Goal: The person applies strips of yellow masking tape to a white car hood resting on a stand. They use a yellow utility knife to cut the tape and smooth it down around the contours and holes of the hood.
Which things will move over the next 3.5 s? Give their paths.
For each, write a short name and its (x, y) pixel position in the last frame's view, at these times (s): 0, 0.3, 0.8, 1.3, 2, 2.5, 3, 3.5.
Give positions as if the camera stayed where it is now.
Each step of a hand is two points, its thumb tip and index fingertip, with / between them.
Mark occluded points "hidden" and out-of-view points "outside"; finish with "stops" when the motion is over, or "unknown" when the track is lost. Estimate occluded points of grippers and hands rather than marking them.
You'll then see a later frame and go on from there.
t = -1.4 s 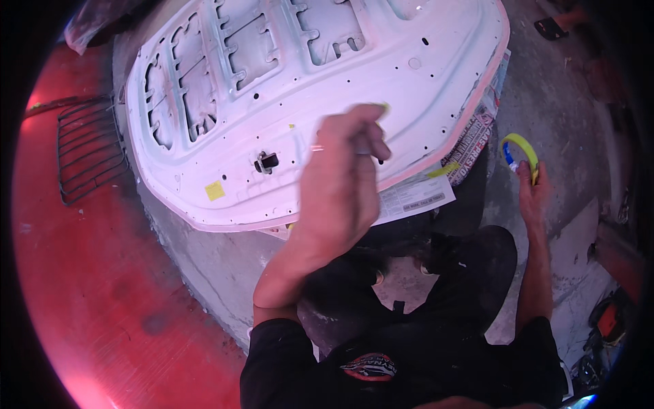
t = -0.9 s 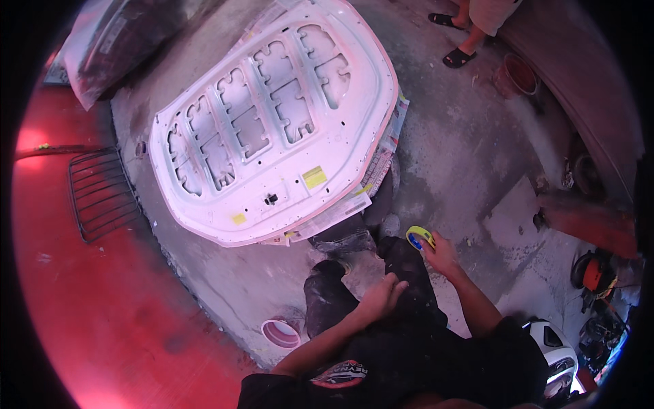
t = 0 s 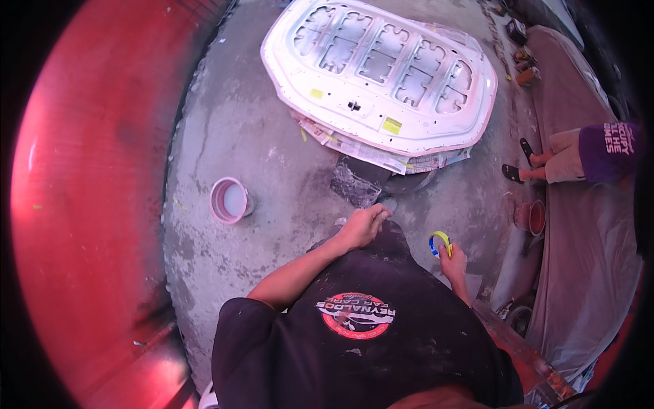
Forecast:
yellow masking tape roll: (440, 244) (455, 241) (464, 273) (498, 282) (540, 224) hidden hidden hidden
black-framed eyeglasses: hidden hidden hidden hidden hidden (628, 141) (621, 144) (624, 162)
left hand: (387, 215)/(387, 218) (373, 233)/(365, 230) (375, 295)/(382, 279) (459, 233)/(466, 216) unknown
right hand: (443, 245)/(449, 249) (453, 245)/(462, 253) (464, 277)/(469, 284) (498, 285)/(497, 292) (539, 223)/(539, 232) (581, 136)/(579, 140) (585, 132)/(581, 138) (546, 182)/(544, 182)

